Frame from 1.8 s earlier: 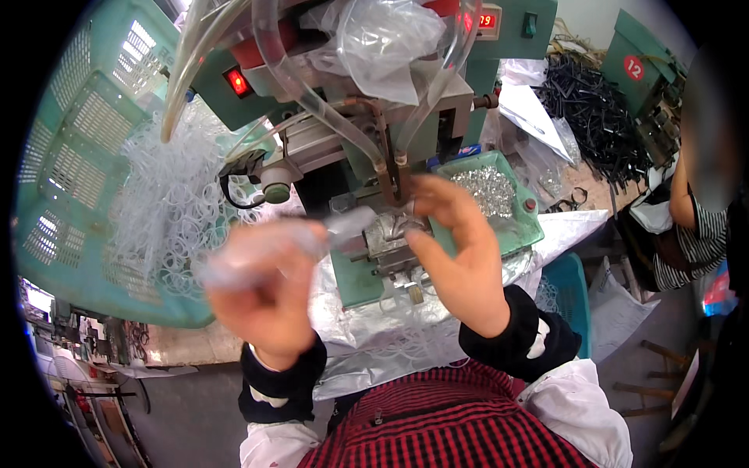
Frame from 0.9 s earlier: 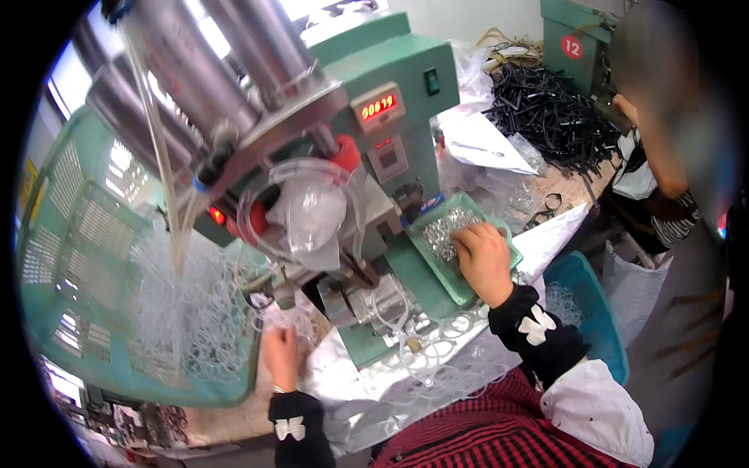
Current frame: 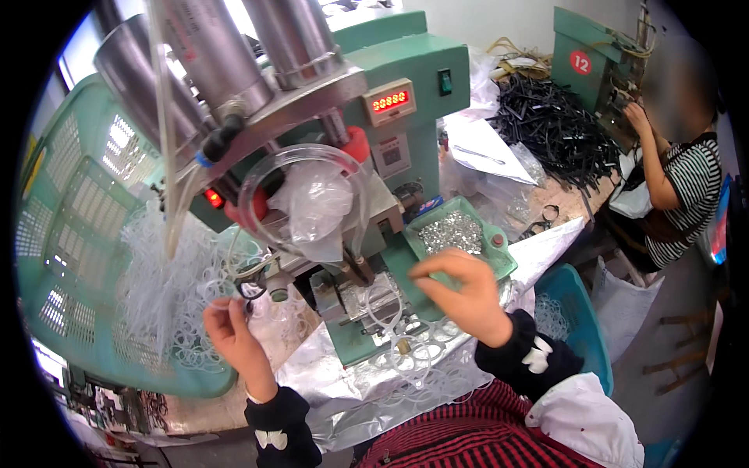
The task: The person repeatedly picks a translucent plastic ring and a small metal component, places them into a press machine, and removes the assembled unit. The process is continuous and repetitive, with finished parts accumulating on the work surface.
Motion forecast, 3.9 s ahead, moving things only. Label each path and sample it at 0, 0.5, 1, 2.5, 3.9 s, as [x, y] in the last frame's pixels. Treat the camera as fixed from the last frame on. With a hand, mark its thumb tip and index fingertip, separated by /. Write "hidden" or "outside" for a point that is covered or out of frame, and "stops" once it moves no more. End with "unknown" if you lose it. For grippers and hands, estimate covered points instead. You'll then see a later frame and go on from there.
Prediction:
translucent plastic eyeglass frame: [234, 300] [230, 326] [259, 284] [395, 327] [395, 327]
left hand: [232, 303]/[233, 305] [244, 322]/[238, 319] [252, 293]/[247, 294] [279, 309]/[269, 310] [243, 313]/[243, 297]
right hand: [424, 281]/[420, 270] [373, 279]/[377, 246] [364, 286]/[372, 250] [460, 257]/[459, 252] [377, 275]/[376, 240]

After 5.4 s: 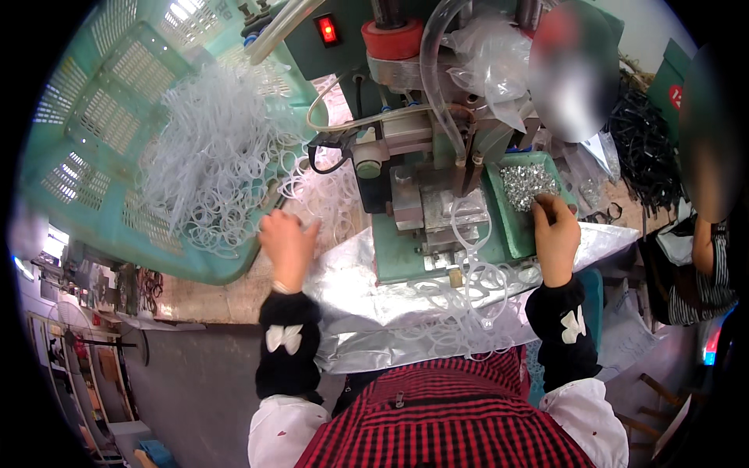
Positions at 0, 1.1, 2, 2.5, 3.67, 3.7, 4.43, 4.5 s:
translucent plastic eyeglass frame: hidden [315, 206] [482, 258] [482, 258] hidden hidden hidden hidden
translucent plastic eyeglass frame: hidden hidden hidden hidden [341, 147] [350, 153] [478, 246] [482, 246]
left hand: [307, 221]/[296, 221] [314, 206]/[308, 194] [372, 261]/[376, 247] [284, 139]/[290, 137] [323, 158]/[317, 142] [330, 155]/[322, 138] [450, 272]/[458, 267] [471, 271]/[479, 269]
right hand: [538, 204]/[540, 201] [469, 194]/[479, 155] [538, 201]/[542, 197] [537, 192]/[537, 183] [470, 192]/[483, 156] [469, 193]/[482, 156] [545, 203]/[553, 174] [562, 210]/[568, 189]

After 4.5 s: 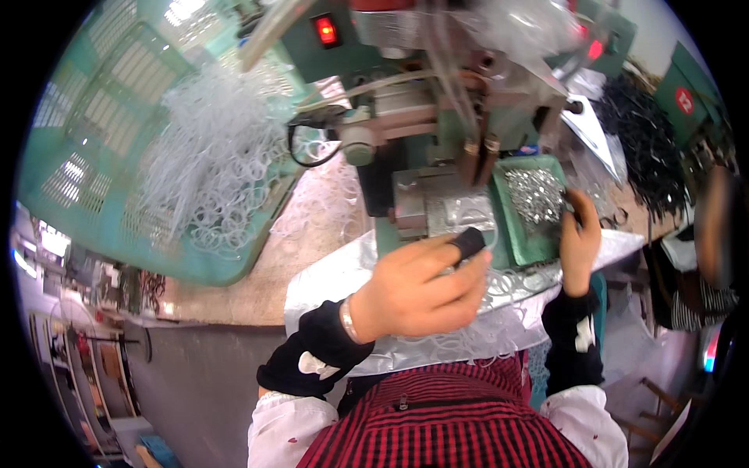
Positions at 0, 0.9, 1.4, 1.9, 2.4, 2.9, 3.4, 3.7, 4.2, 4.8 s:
translucent plastic eyeglass frame: [482, 255] [478, 264] [478, 264] [478, 264] [472, 280] [477, 267] [477, 267] [477, 267] [477, 267] hidden
translucent plastic eyeglass frame: hidden [253, 113] [306, 183] [274, 217] [274, 217] [274, 217] [274, 217] [272, 147] [286, 218] [374, 198]
left hand: [471, 280]/[479, 280] [256, 126]/[261, 121] [317, 187]/[305, 189] [324, 223]/[340, 219] [468, 255]/[499, 284] [461, 306]/[478, 316] [320, 174]/[312, 180] [274, 150]/[274, 148] [321, 202]/[324, 202] [353, 202]/[350, 194]
right hand: [566, 214]/[572, 192] [543, 199]/[543, 195] [572, 244]/[573, 239] [478, 202]/[490, 171] [533, 200]/[542, 163] [535, 203]/[540, 199] [530, 196]/[531, 188] [561, 229]/[562, 219] [478, 202]/[488, 173] [475, 211]/[487, 163]

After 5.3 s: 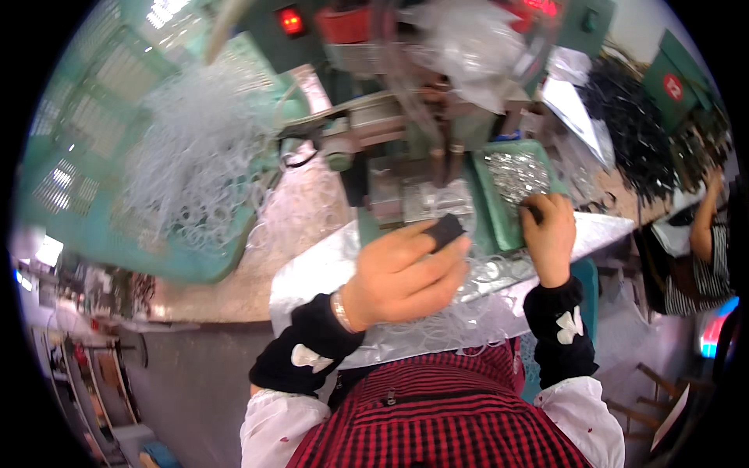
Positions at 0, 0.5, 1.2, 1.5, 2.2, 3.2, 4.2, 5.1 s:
translucent plastic eyeglass frame: hidden hidden [266, 184] [282, 202] [465, 247] [459, 250] [459, 250] hidden
translucent plastic eyeglass frame: hidden hidden hidden hidden hidden hidden [269, 206] [464, 254]
left hand: [454, 269]/[460, 265] [203, 227]/[196, 219] [288, 175]/[288, 171] [299, 217]/[300, 214] [450, 267]/[457, 265] [269, 209]/[267, 210] [253, 209]/[251, 202] [446, 283]/[460, 273]
right hand: [530, 211]/[533, 206] [531, 188]/[532, 178] [510, 211]/[511, 194] [458, 179]/[469, 144] [548, 180]/[561, 153] [516, 201]/[517, 192] [455, 183]/[470, 146] [529, 209]/[532, 206]

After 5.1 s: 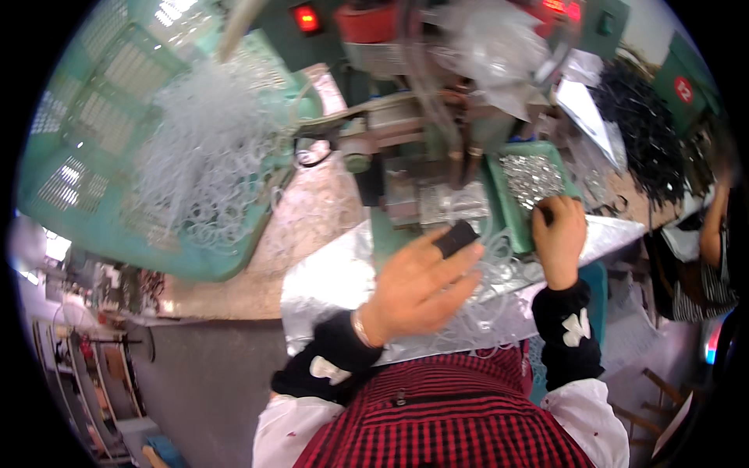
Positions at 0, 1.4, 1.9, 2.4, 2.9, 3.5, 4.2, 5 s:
translucent plastic eyeglass frame: hidden [285, 192] [359, 219] [483, 251] [478, 248] [478, 248] hidden hidden
translucent plastic eyeglass frame: hidden hidden hidden hidden hidden [294, 205] [297, 183] [482, 251]
left hand: [459, 284]/[474, 275] [297, 200]/[295, 198] [383, 234]/[379, 214] [459, 280]/[473, 271] [335, 216]/[342, 208] [303, 218]/[301, 217] [288, 193]/[278, 169] [464, 287]/[475, 277]
right hand: [542, 211]/[545, 208] [473, 185]/[486, 154] [473, 214]/[490, 165] [530, 194]/[537, 184] [533, 186]/[532, 178] [559, 234]/[559, 225] [465, 188]/[477, 141] [539, 210]/[542, 208]

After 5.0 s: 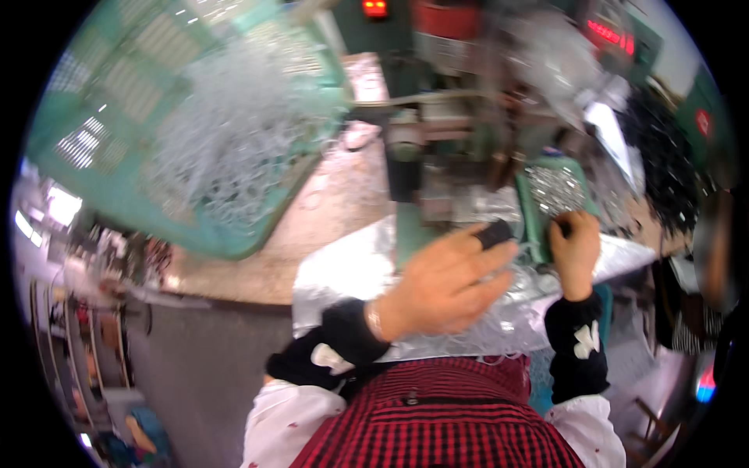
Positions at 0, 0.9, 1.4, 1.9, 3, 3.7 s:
translucent plastic eyeglass frame: hidden [314, 198] [341, 199] [417, 147] [501, 255] [501, 255]
left hand: [487, 290]/[501, 280] [315, 204]/[309, 193] [352, 207]/[354, 204] [392, 161]/[393, 132] [303, 235]/[316, 224] [309, 238]/[309, 226]
right hand: [559, 224]/[562, 222] [597, 266]/[601, 259] [506, 188]/[521, 156] [505, 206]/[516, 160] [573, 208]/[574, 198] [561, 225]/[563, 213]

